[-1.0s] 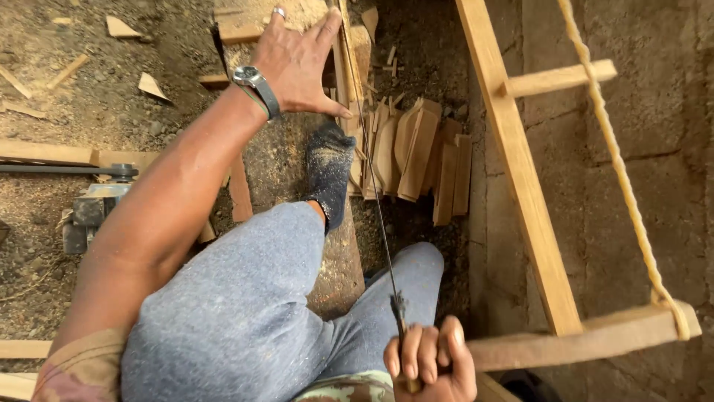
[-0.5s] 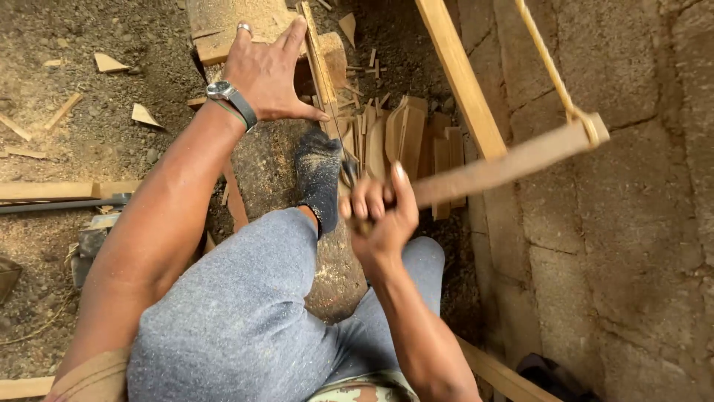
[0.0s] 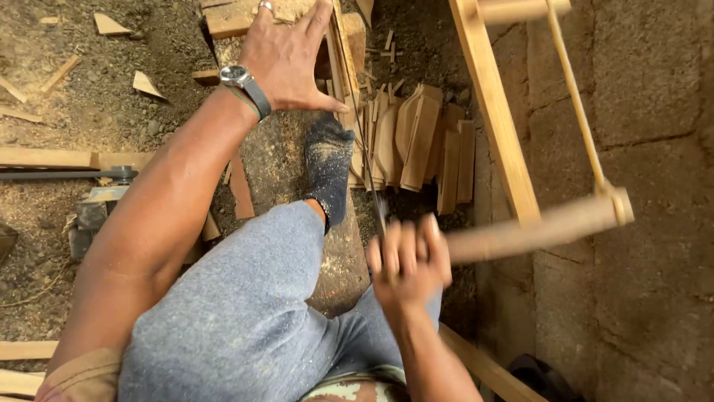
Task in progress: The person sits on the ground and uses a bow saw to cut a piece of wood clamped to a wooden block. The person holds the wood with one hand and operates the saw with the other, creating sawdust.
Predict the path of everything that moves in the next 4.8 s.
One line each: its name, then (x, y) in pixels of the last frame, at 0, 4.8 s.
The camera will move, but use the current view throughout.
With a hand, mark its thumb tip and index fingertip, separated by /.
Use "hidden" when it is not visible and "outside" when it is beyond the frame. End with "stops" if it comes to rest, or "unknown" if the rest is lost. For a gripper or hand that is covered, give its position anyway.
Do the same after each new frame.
wooden bow saw: (494, 106) (496, 141)
right hand: (431, 221)/(423, 258) (438, 302)/(429, 334)

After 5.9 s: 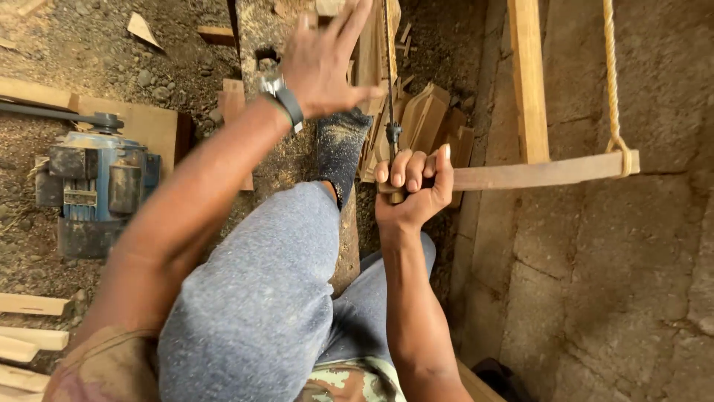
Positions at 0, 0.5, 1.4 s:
wooden bow saw: (529, 84) (533, 49) (541, 48)
left hand: (393, 93)/outside (390, 101)/(368, 20) (379, 106)/outside

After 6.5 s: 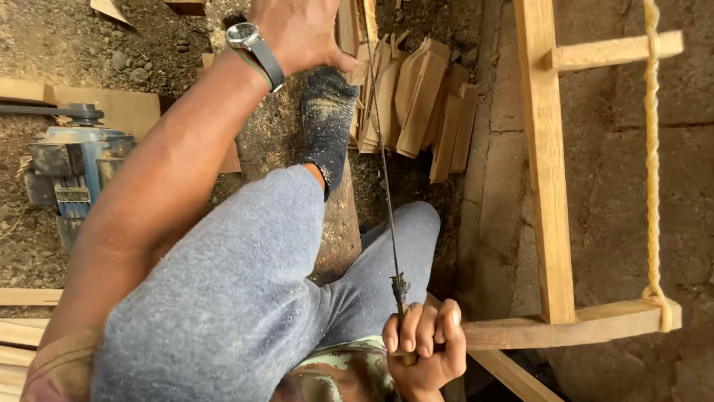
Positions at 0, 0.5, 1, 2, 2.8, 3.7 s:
wooden bow saw: (546, 145) (542, 121) (526, 72) (529, 136) (529, 142) (523, 12)
right hand: (449, 305)/(437, 334) (444, 227)/(424, 267) (432, 165)/(415, 209) (439, 305)/(428, 333) (438, 317)/(428, 343) (421, 192)/(412, 226)

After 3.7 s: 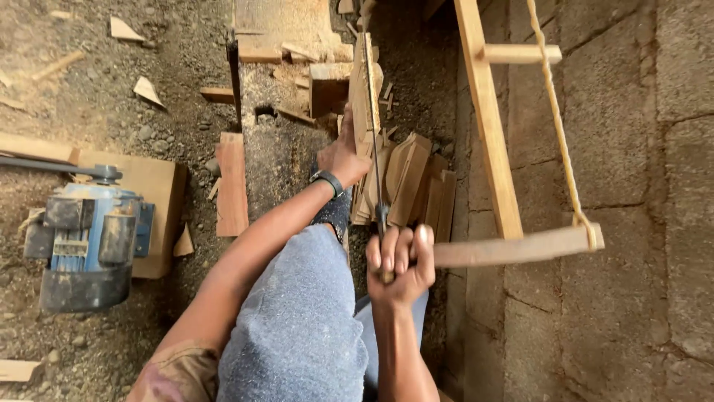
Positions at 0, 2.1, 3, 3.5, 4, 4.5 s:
wooden bow saw: (489, 112) (491, 91) (505, 117) (497, 154) (515, 192) (489, 110)
right hand: (422, 233)/(415, 261) (430, 205)/(414, 250) (432, 195)/(414, 234) (433, 264)/(424, 304) (442, 333)/(431, 371) (422, 201)/(411, 224)

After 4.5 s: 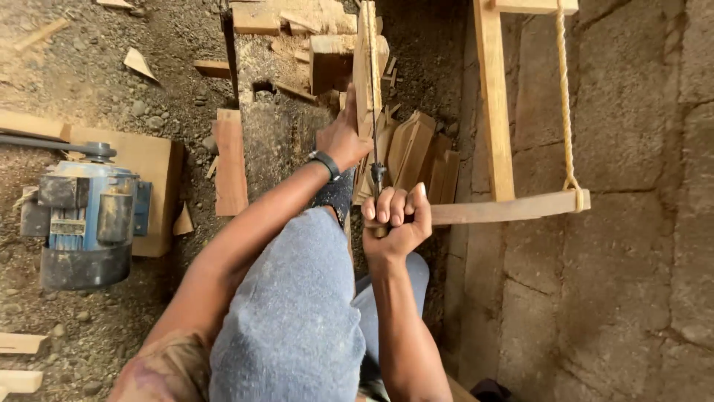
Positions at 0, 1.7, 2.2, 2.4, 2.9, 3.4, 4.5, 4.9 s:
wooden bow saw: (495, 95) (519, 202) (507, 139) (505, 176) (502, 131) (518, 196) (511, 129) (514, 198)
right hand: (422, 191)/(410, 214) (442, 325)/(432, 356) (435, 181)/(424, 206) (437, 247)/(429, 277) (429, 204)/(419, 241) (443, 344)/(435, 372) (433, 187)/(417, 222) (444, 341)/(436, 368)

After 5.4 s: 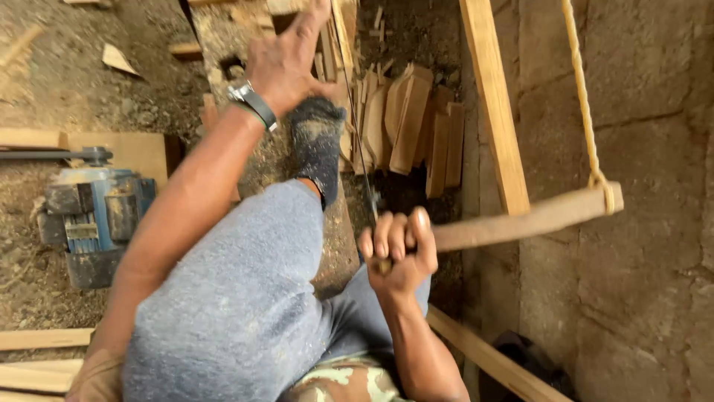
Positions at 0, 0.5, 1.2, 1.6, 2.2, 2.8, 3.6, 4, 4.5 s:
wooden bow saw: (496, 106) (520, 114) (527, 124) (520, 127) (516, 131) (499, 74) (493, 84) (486, 95) outside
left hand: (348, 108)/outside (353, 108)/(334, 0) (354, 104)/outside (359, 100)/outside (353, 103)/outside (350, 103)/outside (351, 101)/outside (355, 108)/outside (366, 81)/(320, 21)
right hand: (419, 216)/(413, 249) (423, 213)/(420, 240) (426, 207)/(421, 237) (445, 306)/(439, 331) (431, 266)/(428, 297) (409, 179)/(403, 213) (417, 192)/(406, 235) (422, 241)/(415, 279) (405, 139)/(400, 167)

